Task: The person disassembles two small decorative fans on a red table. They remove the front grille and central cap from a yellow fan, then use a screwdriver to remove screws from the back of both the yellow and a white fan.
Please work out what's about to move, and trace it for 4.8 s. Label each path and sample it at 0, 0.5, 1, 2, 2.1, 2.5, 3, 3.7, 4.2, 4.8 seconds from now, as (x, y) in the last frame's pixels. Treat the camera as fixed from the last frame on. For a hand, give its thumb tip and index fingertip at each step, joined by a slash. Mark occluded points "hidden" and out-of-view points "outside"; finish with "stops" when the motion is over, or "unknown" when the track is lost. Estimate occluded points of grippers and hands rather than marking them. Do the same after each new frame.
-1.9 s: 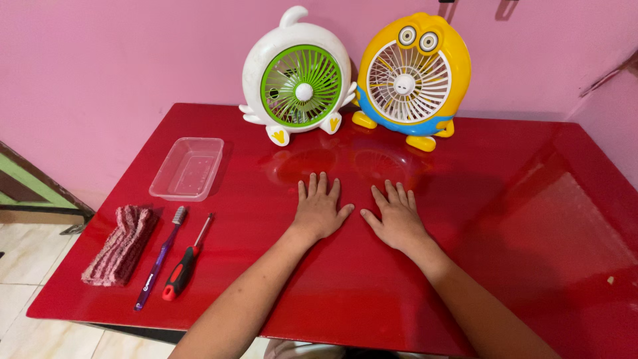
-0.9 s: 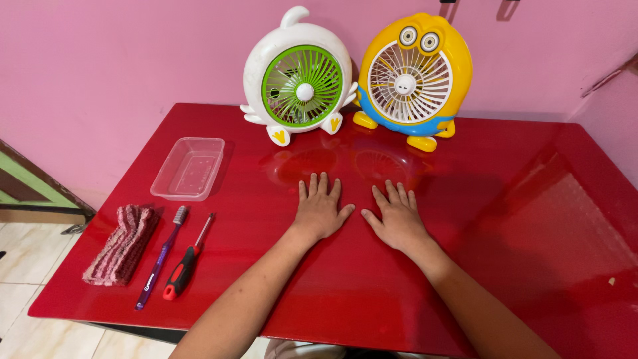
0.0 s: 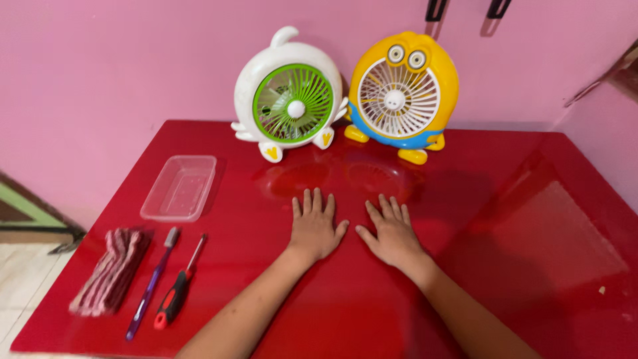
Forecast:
yellow cartoon fan: (402, 96) (402, 96) (413, 90) (418, 126) (413, 133) (368, 151) (339, 156) (336, 136) (330, 134) (330, 133)
small white fan cap: (395, 101) (395, 101) (404, 99) (411, 140) (407, 148) (369, 168) (352, 167) (350, 159) (345, 157) (347, 155)
round white fan grille: (398, 101) (398, 101) (407, 100) (413, 139) (409, 147) (369, 167) (349, 166) (346, 147) (340, 146) (340, 144)
left hand: (346, 223)/(328, 194) (368, 181)/(354, 165) (376, 102)/(360, 70) (377, 126)/(357, 86) (370, 128)/(346, 94) (325, 145)/(312, 130) (313, 166)/(288, 151) (338, 162)/(309, 102) (334, 157)/(306, 98) (335, 157)/(304, 100)
right hand: (358, 228)/(370, 200) (372, 203)/(392, 166) (435, 133)/(471, 104) (457, 162)/(469, 150) (453, 168)/(464, 153) (415, 172)/(417, 159) (388, 158)/(395, 138) (346, 175)/(358, 159) (344, 174)/(346, 159) (343, 169)/(359, 157)

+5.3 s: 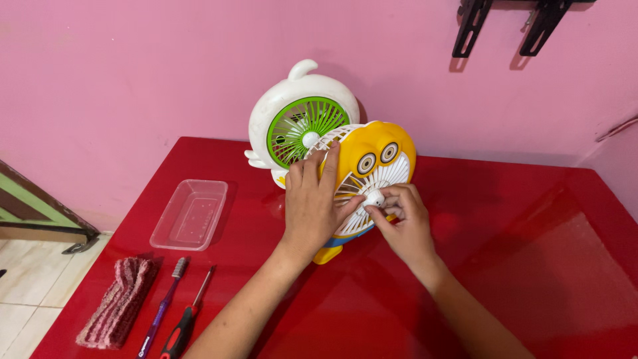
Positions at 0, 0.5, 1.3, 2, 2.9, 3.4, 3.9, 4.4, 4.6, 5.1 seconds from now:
left hand: (362, 200)/(333, 142) (361, 201)/(333, 142) (363, 202)/(337, 144) (362, 201)/(335, 144) (362, 202)/(334, 145) (363, 204)/(333, 146) (355, 206)/(345, 162) stops
right hand: (367, 208)/(381, 192) (372, 216)/(373, 200) (378, 205)/(394, 187) (369, 211)/(382, 194) (372, 208)/(383, 194) (372, 207)/(387, 194) (373, 214)/(377, 195) (369, 215)/(374, 197) (365, 218)/(378, 192) (371, 213)/(365, 200)

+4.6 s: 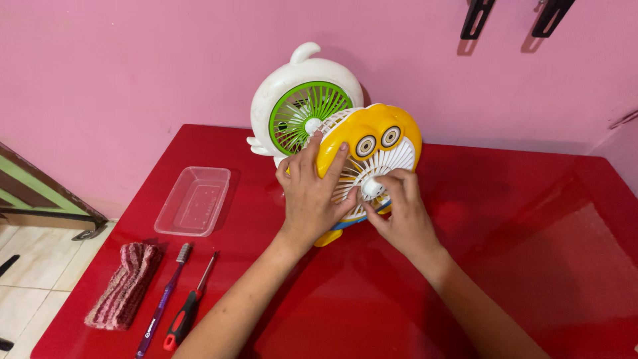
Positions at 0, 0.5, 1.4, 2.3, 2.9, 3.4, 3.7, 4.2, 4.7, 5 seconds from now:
small white fan cap: (372, 188) (368, 187) (373, 187) (375, 187) (375, 184) (371, 182) (377, 184) (374, 184) (434, 205) (505, 231)
left hand: (356, 191)/(345, 146) (354, 191)/(345, 145) (356, 192)/(344, 148) (354, 193)/(345, 150) (353, 192)/(345, 150) (353, 192)/(345, 150) (354, 192)/(346, 151) (354, 193)/(346, 151) (400, 219)/(414, 192) (489, 236)/(500, 219)
right hand: (367, 205)/(380, 179) (373, 200)/(367, 187) (365, 199)/(380, 175) (368, 197)/(379, 175) (374, 204)/(364, 191) (376, 201)/(367, 189) (372, 205)/(373, 187) (375, 201)/(369, 187) (431, 217)/(434, 194) (500, 246)/(510, 221)

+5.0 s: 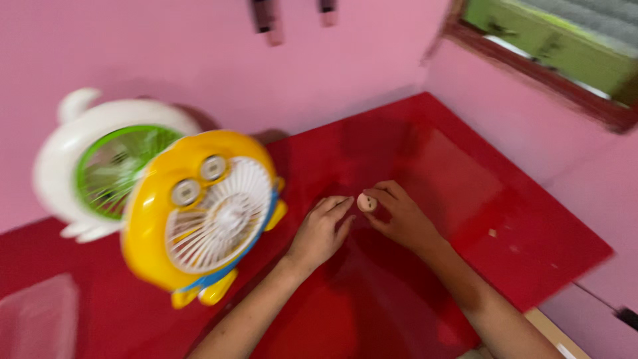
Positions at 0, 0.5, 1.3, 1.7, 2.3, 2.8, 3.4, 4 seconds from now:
yellow cartoon fan: (204, 211) (204, 211) (204, 211) (204, 211) (204, 211) (204, 210) (192, 219) (200, 211)
small white fan cap: (367, 202) (457, 207) (481, 222) hidden hidden hidden hidden (458, 239)
round white fan grille: (223, 215) (223, 215) (223, 215) (223, 215) (223, 215) (210, 228) (193, 241) (219, 228)
left hand: (352, 218)/(354, 198) (444, 222)/(449, 205) (453, 238)/(460, 218) (422, 223)/(423, 211) (246, 249)/(238, 227) (156, 252)/(131, 225) (140, 248)/(117, 219) (186, 288)/(180, 262)
right hand: (369, 217)/(366, 193) (450, 217)/(455, 200) (476, 230)/(487, 214) (452, 228)/(456, 205) (274, 213)/(258, 185) (210, 241)/(189, 220) (176, 235)/(172, 230) (255, 223)/(251, 209)

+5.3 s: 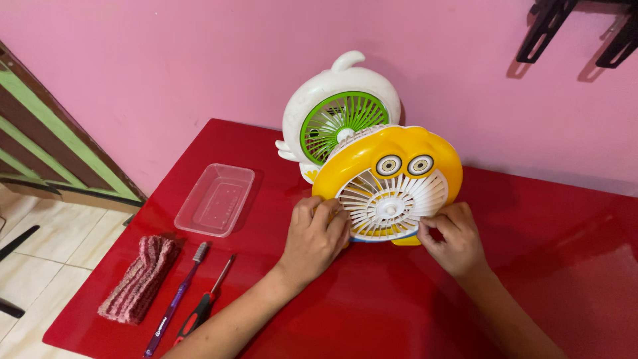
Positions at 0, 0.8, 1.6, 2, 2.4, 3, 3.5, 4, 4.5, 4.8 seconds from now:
round white fan grille: (389, 208) (389, 210) (391, 216) (393, 216) (391, 224) (454, 254) (558, 273) (623, 306) (631, 311) (637, 320)
left hand: (345, 228)/(344, 211) (345, 223)/(344, 212) (349, 231)/(348, 223) (350, 234)/(350, 225) (350, 241)/(350, 233) (416, 279)/(413, 266) (521, 268)/(522, 257) (582, 285)/(581, 278) (593, 291)/(591, 284) (600, 300)/(599, 292)
right hand: (422, 225)/(428, 222) (420, 226)/(428, 226) (422, 231)/(429, 232) (424, 236)/(432, 234) (424, 253)/(434, 247) (509, 263)/(517, 246) (609, 322)/(620, 295) outside outside outside

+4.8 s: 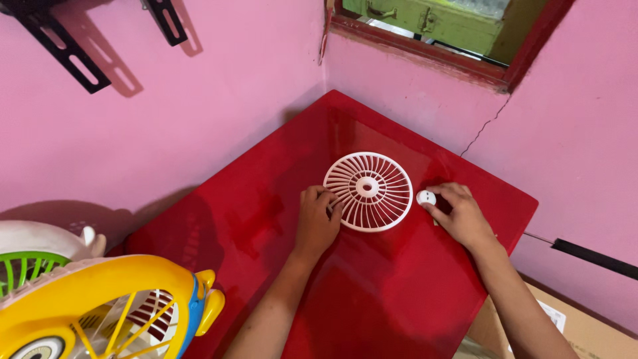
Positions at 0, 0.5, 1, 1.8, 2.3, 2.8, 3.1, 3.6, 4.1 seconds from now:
small white fan cap: (427, 198) (417, 188) (410, 174) stops
round white fan grille: (367, 188) (374, 181) (414, 207) (458, 202) (444, 208) stops
left hand: (341, 205)/(337, 200) (346, 199)/(342, 197) (378, 215)/(374, 210) (429, 210)/(426, 202) (390, 243)/(384, 227) (256, 348)/(249, 338) outside outside outside
right hand: (425, 208)/(428, 190) (423, 198)/(422, 180) (463, 198)/(457, 183) (461, 226)/(468, 202) (410, 229)/(410, 211) (272, 310)/(252, 296) outside outside outside

